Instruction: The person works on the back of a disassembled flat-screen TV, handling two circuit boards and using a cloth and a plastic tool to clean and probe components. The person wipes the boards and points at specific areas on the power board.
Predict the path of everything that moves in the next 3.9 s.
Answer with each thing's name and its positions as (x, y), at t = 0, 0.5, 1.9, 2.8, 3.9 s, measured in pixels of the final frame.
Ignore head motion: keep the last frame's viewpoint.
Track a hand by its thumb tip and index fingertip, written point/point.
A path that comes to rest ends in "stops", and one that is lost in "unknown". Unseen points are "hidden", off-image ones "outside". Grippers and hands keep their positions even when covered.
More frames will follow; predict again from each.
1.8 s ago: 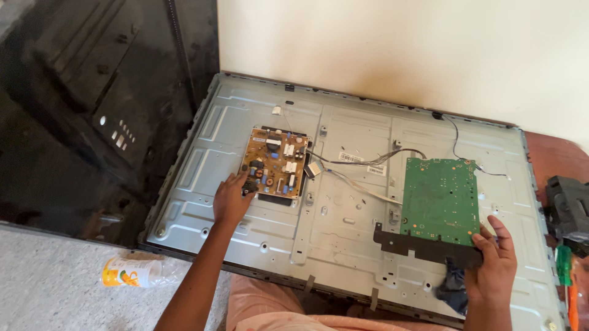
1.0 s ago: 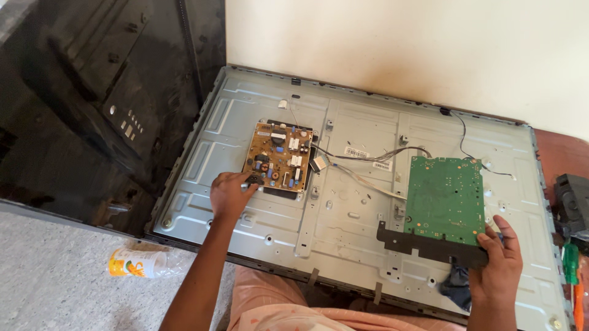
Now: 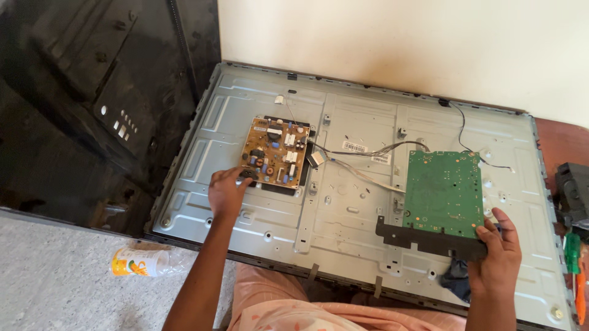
green circuit board with black bracket: (443, 200) (439, 201) (437, 204) (434, 207) (432, 214)
left hand: (250, 180)/(241, 168) (248, 185)/(238, 177) (250, 183)/(238, 177) (250, 184)/(239, 180) (268, 175)/(243, 154)
right hand: (482, 231)/(494, 212) (477, 230)/(489, 211) (477, 235)/(488, 216) (473, 236)/(484, 217) (468, 243)/(478, 225)

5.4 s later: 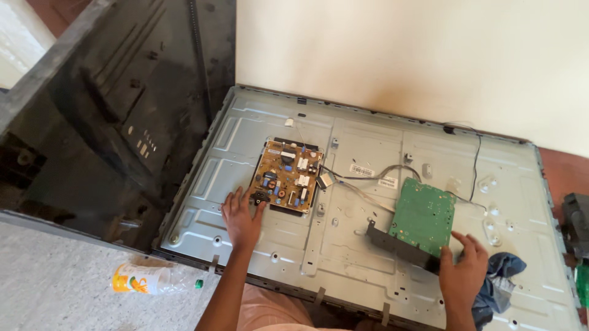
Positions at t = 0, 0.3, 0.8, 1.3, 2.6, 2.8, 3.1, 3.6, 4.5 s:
right hand: (446, 251)/(455, 236) (330, 219)/(331, 198) (298, 214)/(294, 196) (297, 211)/(294, 193) (310, 219)/(312, 198) (306, 218)/(315, 194) stops

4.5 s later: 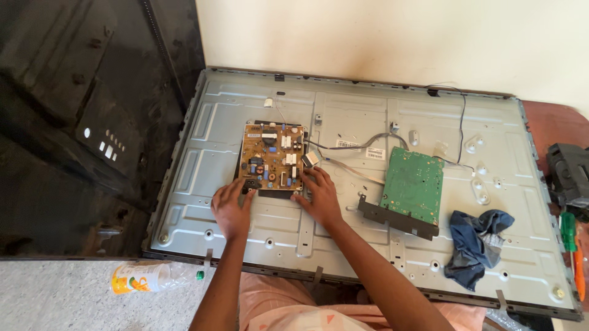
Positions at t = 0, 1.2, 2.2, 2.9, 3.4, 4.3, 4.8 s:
left hand: (253, 192)/(241, 181) (240, 193)/(230, 177) (254, 192)/(246, 174) (230, 196)/(217, 174) (234, 197)/(222, 176) (248, 190)/(227, 180) (250, 190)/(229, 180)
right hand: (292, 197)/(301, 173) (294, 194)/(296, 171) (293, 196)/(294, 173) (289, 196)/(296, 167) (287, 188)/(285, 168) (284, 190)/(285, 176) (287, 188)/(287, 173)

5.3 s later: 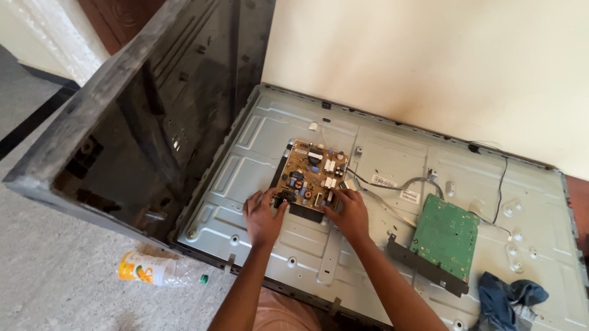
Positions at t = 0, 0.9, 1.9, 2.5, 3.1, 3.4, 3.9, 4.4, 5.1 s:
left hand: (285, 204)/(274, 190) (284, 204)/(276, 193) (284, 203)/(276, 192) (283, 205)/(263, 183) (284, 204)/(276, 192) (282, 205)/(274, 194) (278, 202)/(272, 192) (268, 206)/(262, 186) (267, 209)/(269, 192)
right hand: (324, 208)/(332, 188) (317, 200)/(333, 171) (314, 201)/(334, 170) (316, 207)/(333, 170) (321, 216)/(331, 171) (318, 210)/(325, 184) (321, 205)/(322, 197) (322, 190)/(326, 184) (317, 208)/(318, 199)

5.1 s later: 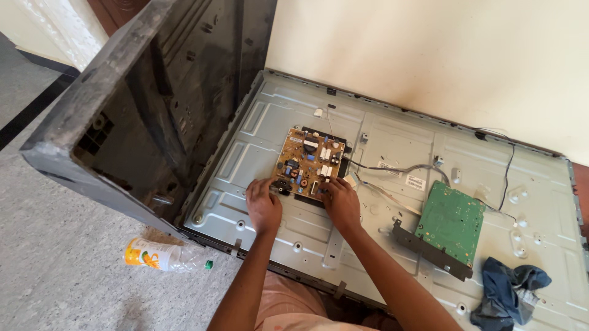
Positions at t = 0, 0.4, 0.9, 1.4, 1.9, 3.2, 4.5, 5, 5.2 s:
brown power supply circuit board: (309, 165) (310, 164) (315, 164) (315, 165) (316, 164) (315, 168) (316, 168) (317, 157) (318, 155)
left hand: (271, 196)/(272, 179) (274, 193)/(268, 174) (277, 192)/(271, 173) (279, 195)/(272, 174) (280, 195)/(274, 173) (274, 192)/(270, 176) (290, 193)/(282, 176) (291, 175)/(282, 161) (291, 171)/(282, 157)
right hand: (320, 195)/(321, 186) (324, 194)/(325, 186) (331, 194)/(331, 184) (326, 198)/(329, 189) (328, 195)/(329, 187) (325, 202)/(328, 193) (325, 200)/(329, 188) (329, 184)/(333, 172) (330, 181)/(335, 170)

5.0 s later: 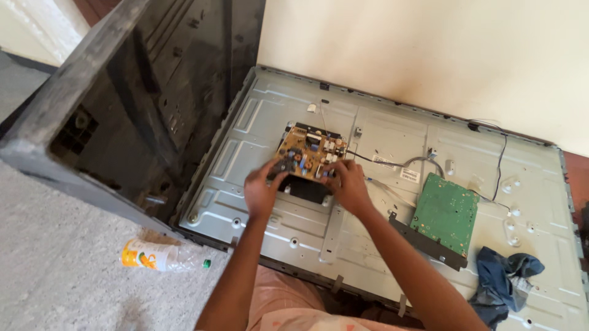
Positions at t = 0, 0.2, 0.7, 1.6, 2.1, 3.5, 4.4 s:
brown power supply circuit board: (310, 154) (311, 153) (306, 166) (306, 164) (305, 166) (305, 165) (311, 164)
left hand: (285, 173)/(276, 160) (285, 170)/(276, 156) (269, 190)/(268, 179) (267, 187)/(264, 179) (264, 187)/(264, 180) (264, 188)/(264, 181) (267, 186)/(266, 172)
right hand: (323, 181)/(327, 169) (324, 178)/(329, 167) (316, 199)/(317, 187) (316, 197)/(318, 187) (315, 198)/(317, 187) (314, 197)/(318, 188) (394, 227)/(403, 210)

